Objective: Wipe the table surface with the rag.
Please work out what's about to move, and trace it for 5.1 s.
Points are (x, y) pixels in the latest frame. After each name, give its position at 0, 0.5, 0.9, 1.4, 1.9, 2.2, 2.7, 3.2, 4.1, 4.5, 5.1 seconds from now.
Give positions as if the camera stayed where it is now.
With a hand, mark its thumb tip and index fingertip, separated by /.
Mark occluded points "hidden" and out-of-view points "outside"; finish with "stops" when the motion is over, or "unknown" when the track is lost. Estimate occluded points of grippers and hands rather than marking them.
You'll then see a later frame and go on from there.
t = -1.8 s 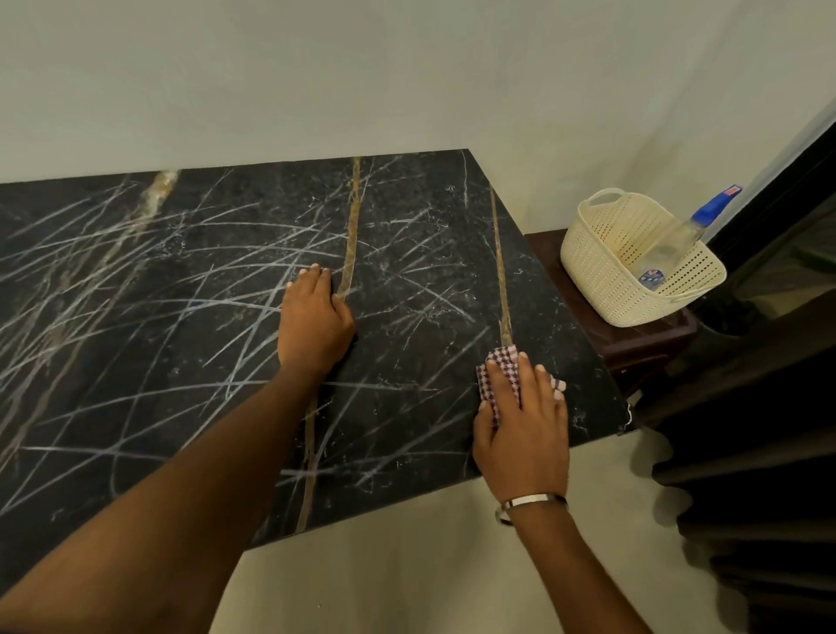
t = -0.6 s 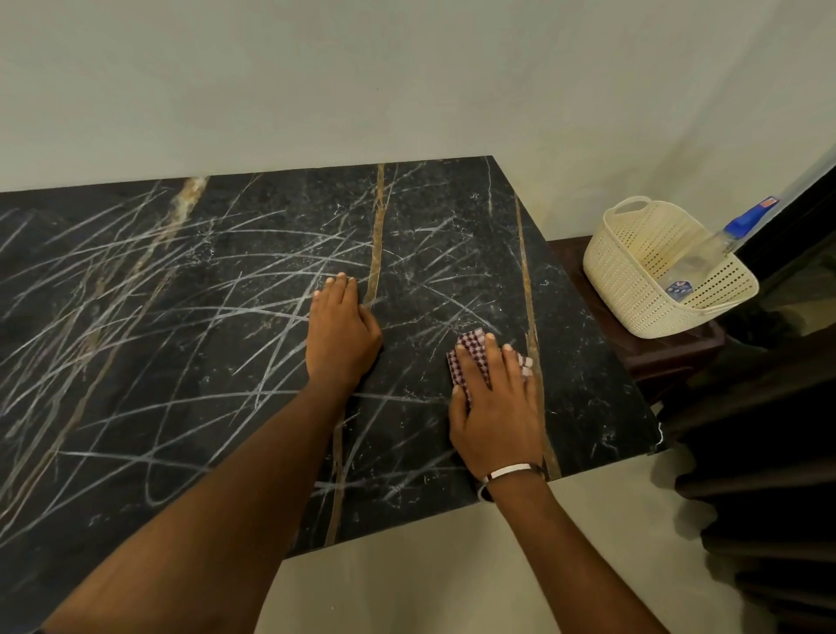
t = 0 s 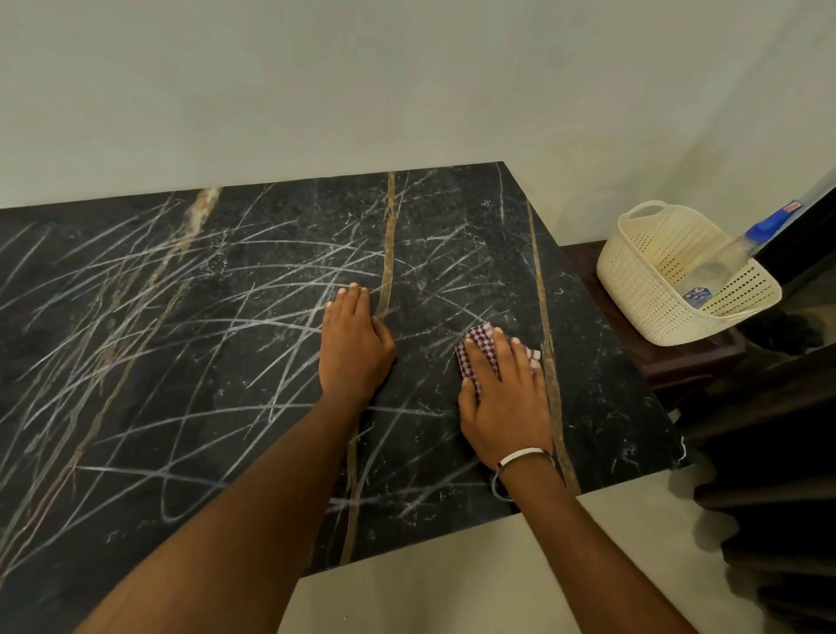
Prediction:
purple and white checkered rag: (490, 352) (483, 335) (518, 320) (519, 306) (515, 291) (470, 287) (481, 269) (485, 256) (480, 226) (453, 224) (473, 214)
left hand: (376, 318)/(362, 288) (377, 318)/(362, 287) (377, 317)/(362, 287) (377, 316)/(361, 285) (376, 315)/(361, 284) (377, 315)/(362, 282) (377, 315)/(361, 282) (376, 313)/(361, 279) (360, 231)/(350, 210) (358, 230)/(346, 204) (359, 228)/(343, 203)
right hand: (467, 381)/(474, 338) (463, 363)/(469, 322) (490, 342)/(500, 308) (500, 327)/(510, 293) (494, 312)/(503, 280) (451, 310)/(456, 278) (458, 293)/(464, 262) (466, 275)/(473, 247) (463, 245)/(470, 219) (446, 242)/(452, 217) (457, 232)/(464, 208)

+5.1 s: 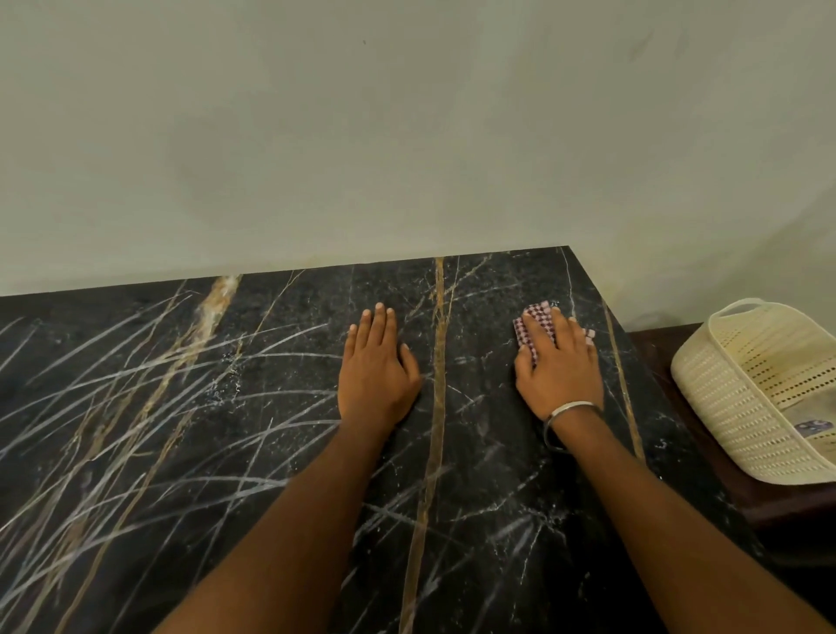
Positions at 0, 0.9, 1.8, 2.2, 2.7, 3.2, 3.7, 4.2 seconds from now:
purple and white checkered rag: (543, 327) (492, 309) (519, 274) (481, 269) (473, 262) (440, 257) (429, 270) (445, 280)
right hand: (523, 349)/(531, 315) (473, 333)/(478, 300) (502, 292)/(509, 264) (474, 287)/(478, 260) (458, 278)/(462, 252) (428, 275)/(431, 250) (414, 287)/(419, 258) (426, 302)/(432, 269)

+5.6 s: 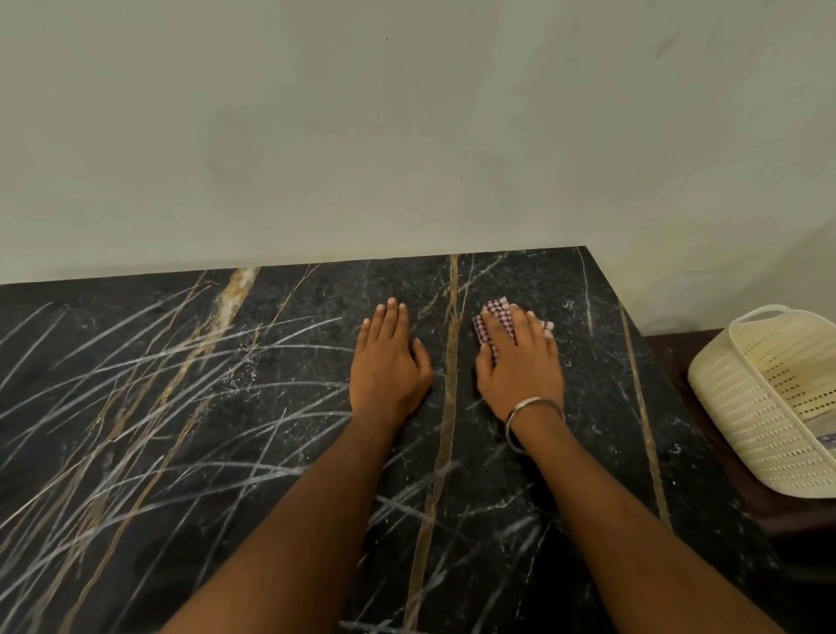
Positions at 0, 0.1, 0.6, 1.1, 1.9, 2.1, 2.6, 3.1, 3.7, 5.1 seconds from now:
purple and white checkered rag: (503, 324) (500, 329) (520, 349) (529, 378) (473, 436) (522, 426) (525, 439) (521, 449) (521, 469) (475, 565)
left hand: (416, 339)/(397, 302) (416, 340)/(397, 302) (416, 340)/(397, 304) (416, 342)/(400, 307) (275, 398)/(264, 359) stops
right hand: (485, 348)/(492, 314) (480, 351)/(490, 316) (495, 375)/(504, 338) (512, 403)/(522, 363) (459, 469)/(462, 418) (504, 455)/(512, 409) (503, 471)/(512, 423) (499, 482)/(509, 432) (501, 503)/(511, 447) (453, 617)/(457, 539)

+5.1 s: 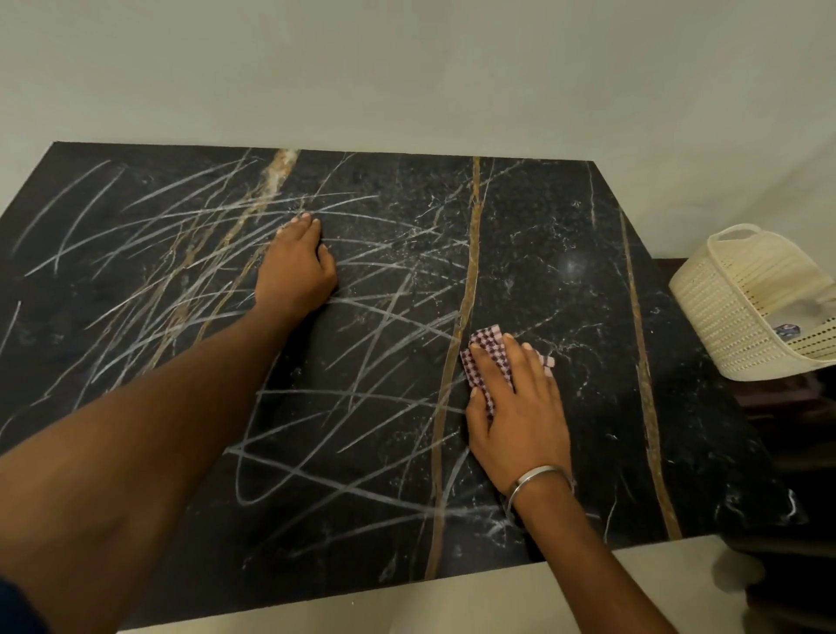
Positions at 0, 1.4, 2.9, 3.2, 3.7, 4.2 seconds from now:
purple and white checkered rag: (496, 362) (539, 405) (517, 445) (442, 453) (404, 436) (415, 418)
right hand: (478, 394)/(481, 348) (516, 437)/(529, 387) (485, 483)/(502, 427) (412, 495)/(429, 433) (367, 478)/(388, 418) (383, 454)/(406, 399)

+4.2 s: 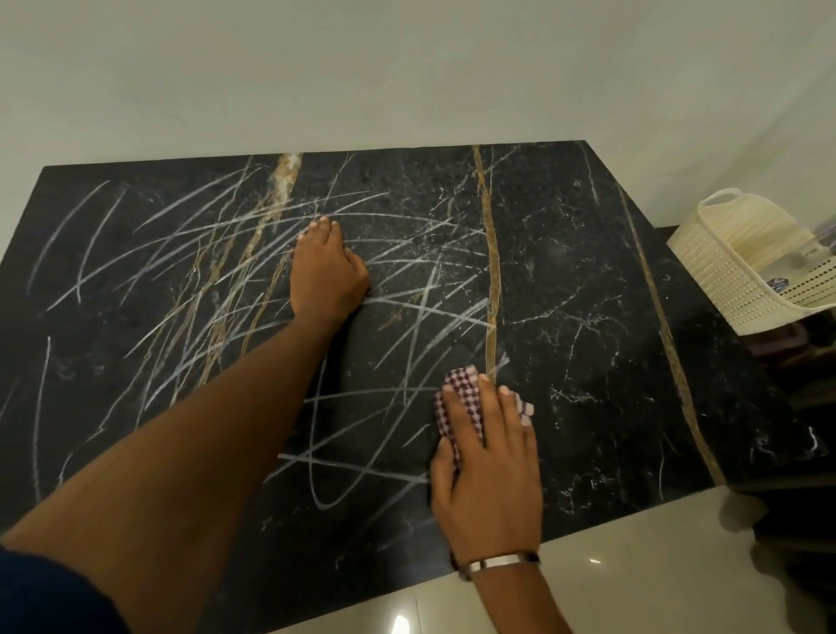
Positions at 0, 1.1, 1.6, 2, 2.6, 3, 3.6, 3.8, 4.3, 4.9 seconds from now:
purple and white checkered rag: (472, 404) (491, 361) (489, 329) (472, 316) (471, 291) (427, 281) (423, 255) (473, 241) (445, 232) (416, 216)
right hand: (447, 441)/(459, 387) (458, 391)/(467, 345) (470, 360)/(476, 318) (453, 348)/(459, 307) (452, 320)/(457, 282) (408, 311)/(413, 272) (406, 280)/(410, 243) (456, 264)/(465, 233) (433, 253)/(438, 221) (407, 237)/(413, 203)

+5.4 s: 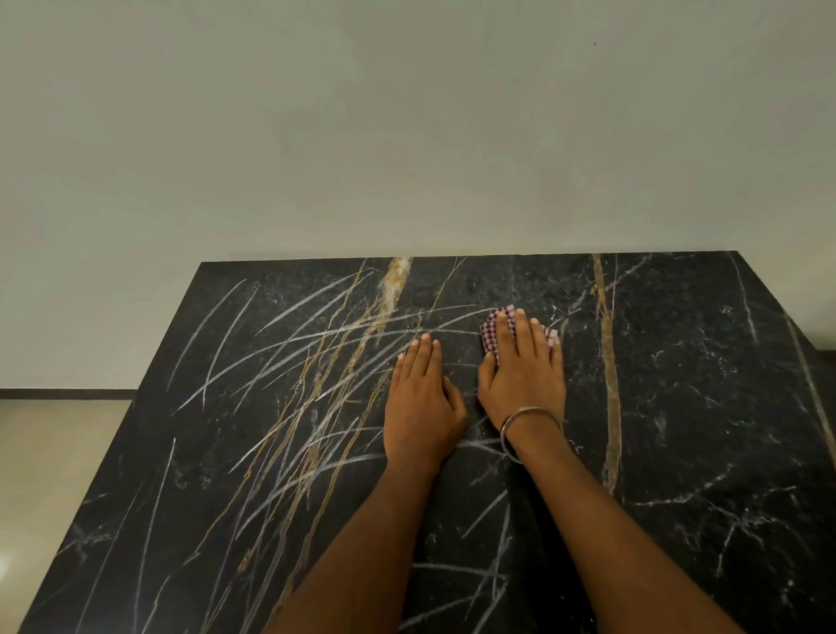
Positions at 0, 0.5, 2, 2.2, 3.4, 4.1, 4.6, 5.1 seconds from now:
purple and white checkered rag: (509, 332) (564, 315) (517, 269) (538, 262) (449, 268) (414, 270) (435, 289) (465, 306)
left hand: (448, 375)/(433, 333) (449, 374)/(434, 331) (450, 372)/(434, 329) (448, 371)/(431, 328) (278, 373)/(271, 332) stops
right hand: (492, 354)/(509, 313) (534, 332)/(553, 297) (504, 287)/(512, 255) (521, 278)/(536, 251) (432, 285)/(443, 263) (395, 289)/(407, 264) (416, 306)/(429, 280) (444, 324)/(457, 298)

